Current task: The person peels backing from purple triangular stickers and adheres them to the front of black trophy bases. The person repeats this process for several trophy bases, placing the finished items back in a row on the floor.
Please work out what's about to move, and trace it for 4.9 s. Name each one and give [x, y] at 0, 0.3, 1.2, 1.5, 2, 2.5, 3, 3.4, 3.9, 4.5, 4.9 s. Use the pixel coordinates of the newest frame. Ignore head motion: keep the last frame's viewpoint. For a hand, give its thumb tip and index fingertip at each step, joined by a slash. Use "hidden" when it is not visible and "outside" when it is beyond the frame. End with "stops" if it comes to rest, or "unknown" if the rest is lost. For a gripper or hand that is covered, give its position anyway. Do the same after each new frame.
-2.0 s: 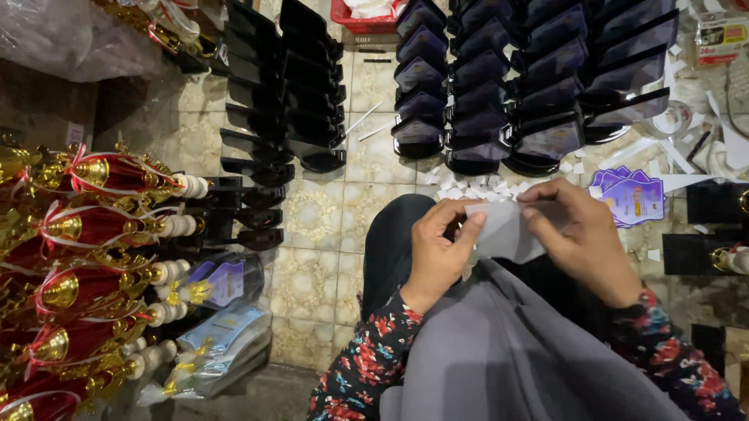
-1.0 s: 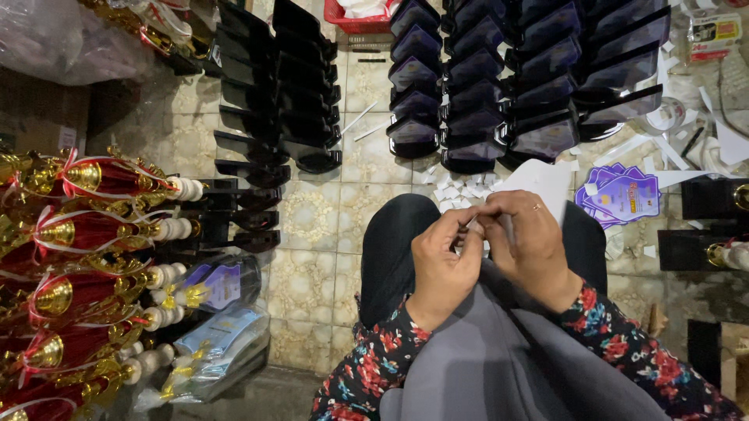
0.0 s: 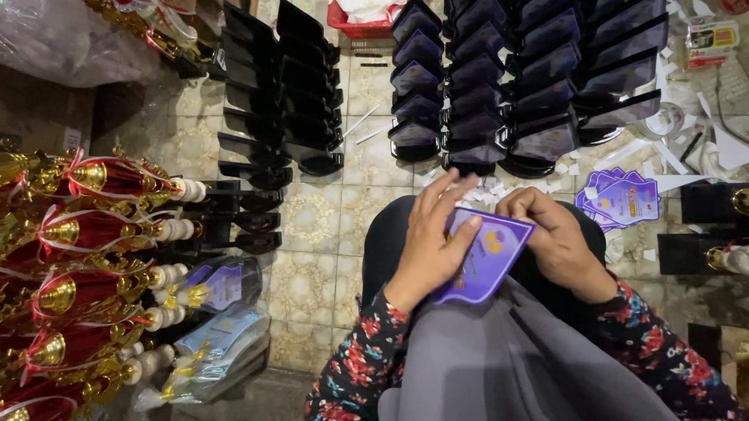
purple triangular sticker with white back: [482, 255] [463, 232] [475, 183] [489, 169] [489, 170] [531, 148] [470, 197] [510, 154] [570, 131] [510, 152] [506, 153]
black trophy base: [241, 243] [241, 243] [241, 243] [241, 243] [233, 249] [281, 206] [447, 129] [487, 125] [489, 155] [493, 161] [497, 161]
left hand: [478, 218]/[474, 188] [443, 207]/[441, 211] [363, 213]/[327, 191] [236, 249]/[186, 223] [217, 252]/[216, 255] [251, 201]/[246, 200] [450, 62]/[430, 88] [458, 136]/[461, 154] [462, 193]/[471, 173] [454, 193]/[475, 190] [466, 204]/[478, 188]
right hand: [517, 225]/[517, 227] [567, 195]/[570, 197] [506, 192]/[512, 179] [520, 176]/[525, 171] [519, 175]/[525, 171] [562, 160]/[577, 156] [512, 182]/[517, 181] [548, 150]/[546, 157] [618, 130]/[605, 133] [558, 151]/[556, 156] [552, 151]/[554, 158]

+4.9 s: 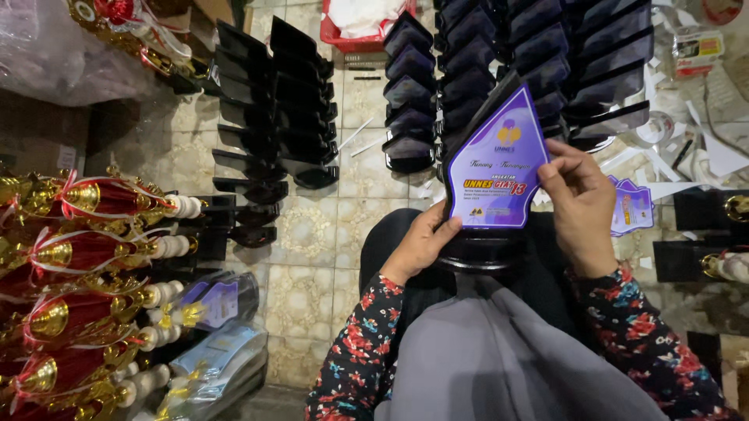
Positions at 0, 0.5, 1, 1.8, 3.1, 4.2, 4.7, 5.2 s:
purple triangular sticker with white back: [497, 167] [494, 170] [495, 175] [494, 182] [404, 174] stops
black trophy base: [489, 175] [488, 178] [488, 183] [488, 192] [402, 176] stops
purple triangular sticker with white back: [632, 209] [632, 209] [632, 209] [632, 209] [632, 209] [632, 209] [636, 190] [633, 196]
left hand: [459, 220]/[471, 203] [459, 224]/[468, 206] [460, 231]/[467, 212] [467, 239]/[463, 230] [397, 170]/[395, 150] [404, 179]/[401, 145] [368, 241]/[361, 218] [381, 230]/[380, 209]
right hand: [544, 165]/[546, 172] [539, 170]/[544, 179] [537, 174]/[544, 182] [483, 243]/[489, 219] [523, 159]/[526, 146] [597, 231]/[609, 222] [587, 218]/[624, 193] [603, 216]/[612, 214]

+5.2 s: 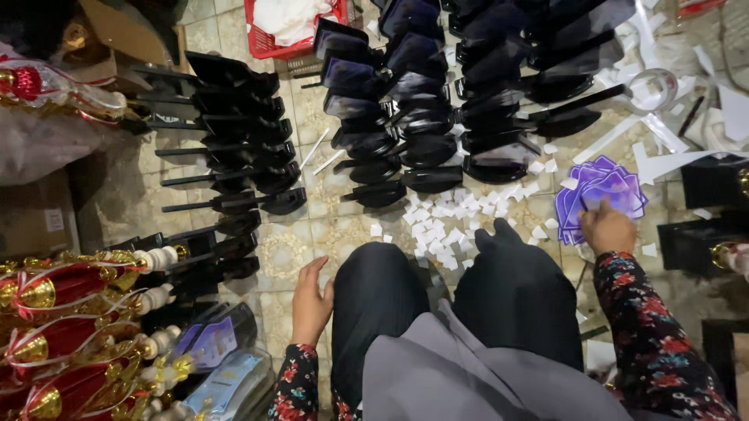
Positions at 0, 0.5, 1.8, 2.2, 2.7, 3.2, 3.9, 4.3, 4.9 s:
purple triangular sticker with white back: [616, 194] [621, 223] [328, 267] [357, 280] [353, 286] [367, 282] [353, 289] [367, 290] [326, 291]
left hand: [330, 281]/[326, 258] [317, 302]/[314, 279] [361, 304]/[375, 317] [381, 305]/[390, 313] [373, 313]/[383, 310] [387, 308]/[396, 307] [374, 316]/[380, 341] [381, 315]/[388, 320] [312, 319]/[299, 293]
right hand: [588, 212]/[601, 205] [657, 229]/[665, 211] [385, 350]/[365, 352] [386, 368]/[373, 370] [387, 379]/[375, 367] [386, 376]/[373, 378] [377, 368]/[388, 365] [395, 369]/[401, 352] [394, 420]/[417, 411]

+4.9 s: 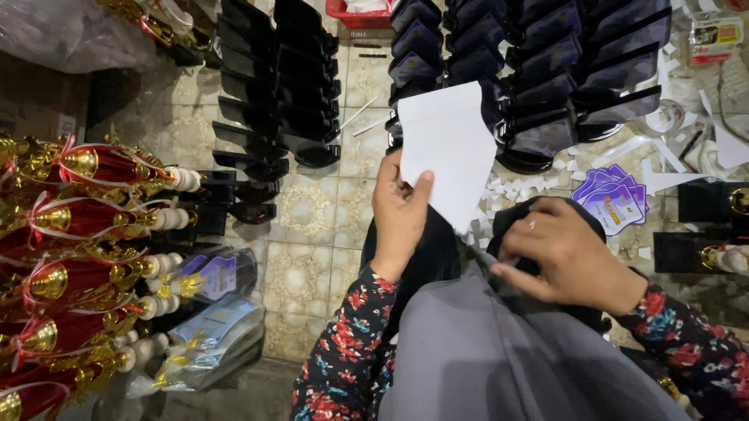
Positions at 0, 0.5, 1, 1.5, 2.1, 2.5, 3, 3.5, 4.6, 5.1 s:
purple triangular sticker with white back: [447, 150] [492, 151] [489, 145] [477, 135] [498, 149] [484, 148] [489, 168] [479, 159] [495, 187] [478, 173]
left hand: [428, 174]/[415, 154] [464, 193]/[465, 191] [465, 195]/[473, 199] [473, 188]/[468, 193] [471, 203]/[474, 198] [465, 197]/[470, 198] [462, 190]/[461, 190] [449, 180]/[440, 173] [451, 192]/[451, 185] [438, 187]/[434, 183]
right hand: [492, 266]/[512, 262] [480, 202]/[489, 188] [475, 191]/[484, 183] [482, 185]/[493, 182] [478, 193]/[488, 196] [482, 196]/[494, 184] [471, 222]/[475, 212] [479, 227]/[512, 191] [542, 162]/[549, 160] [566, 176]/[590, 184]

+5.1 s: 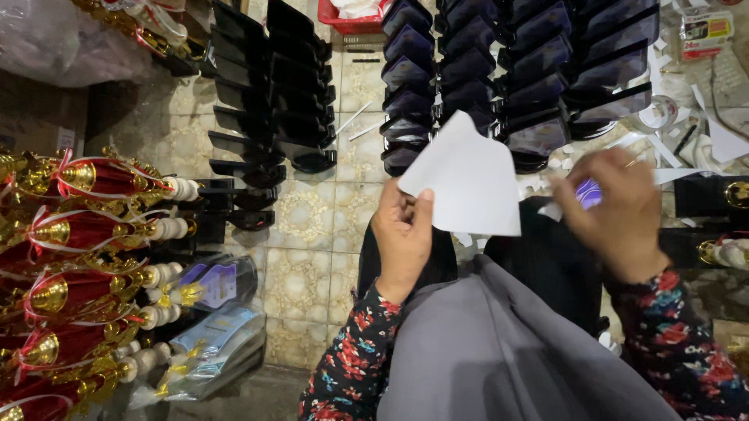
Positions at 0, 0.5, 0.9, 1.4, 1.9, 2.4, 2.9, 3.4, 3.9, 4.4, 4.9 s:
purple triangular sticker with white back: [465, 178] [494, 197] [498, 220] [494, 225] [503, 257] [494, 204] [503, 189] [481, 143] [473, 131] [466, 126] [478, 131]
left hand: [426, 192]/[422, 189] [479, 212]/[452, 161] [483, 208]/[492, 195] [483, 212]/[492, 198] [486, 215]/[489, 202] [485, 214]/[493, 194] [494, 220]/[492, 179] [442, 190]/[419, 165] [461, 193]/[440, 183] [453, 187]/[433, 176] [460, 179]/[439, 163]
right hand: [552, 178]/[576, 185] [515, 185]/[510, 174] [491, 199]/[500, 192] [499, 199]/[505, 198] [498, 203]/[500, 200] [495, 196]/[506, 198] [508, 185]/[523, 173] [627, 170]/[653, 136] [477, 206]/[487, 181] [476, 196]/[483, 181] [480, 183]/[487, 180]

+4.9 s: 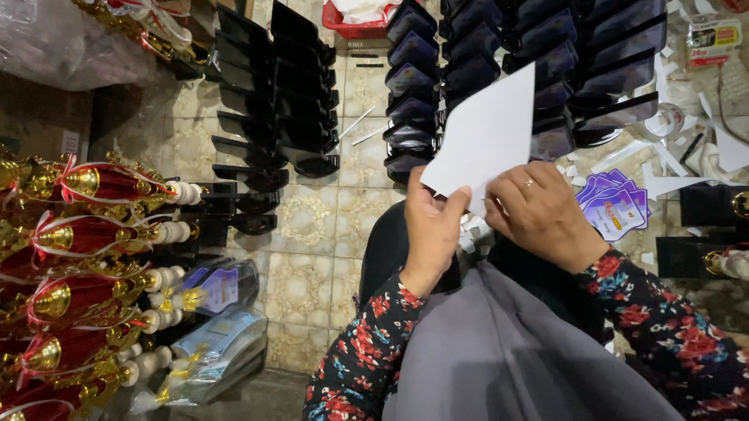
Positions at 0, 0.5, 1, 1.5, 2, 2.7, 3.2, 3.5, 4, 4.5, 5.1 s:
purple triangular sticker with white back: [486, 140] [500, 143] [491, 135] [500, 121] [507, 117] [525, 105] [539, 118] [591, 93] [553, 162] [496, 177] [489, 179]
black trophy base: [239, 222] [239, 222] [239, 222] [239, 222] [229, 228] [335, 209] [468, 214] [496, 174] [471, 166] [476, 181] [478, 184]
left hand: [466, 189]/[445, 171] [465, 199]/[451, 167] [396, 208]/[400, 198] [189, 226]/[168, 204] [215, 223]/[207, 229] [272, 211]/[254, 190] [403, 161]/[420, 146] [442, 219]/[453, 215] [429, 211]/[442, 201] [432, 213]/[445, 208] [434, 214]/[447, 211]
right hand: [487, 193]/[494, 191] [529, 188]/[525, 142] [515, 162]/[511, 147] [515, 150]/[517, 145] [521, 147]/[530, 147] [538, 146]/[541, 142] [493, 239]/[527, 251] [513, 206]/[542, 142] [600, 177]/[616, 183] [546, 178]/[551, 184] [536, 178]/[544, 174]

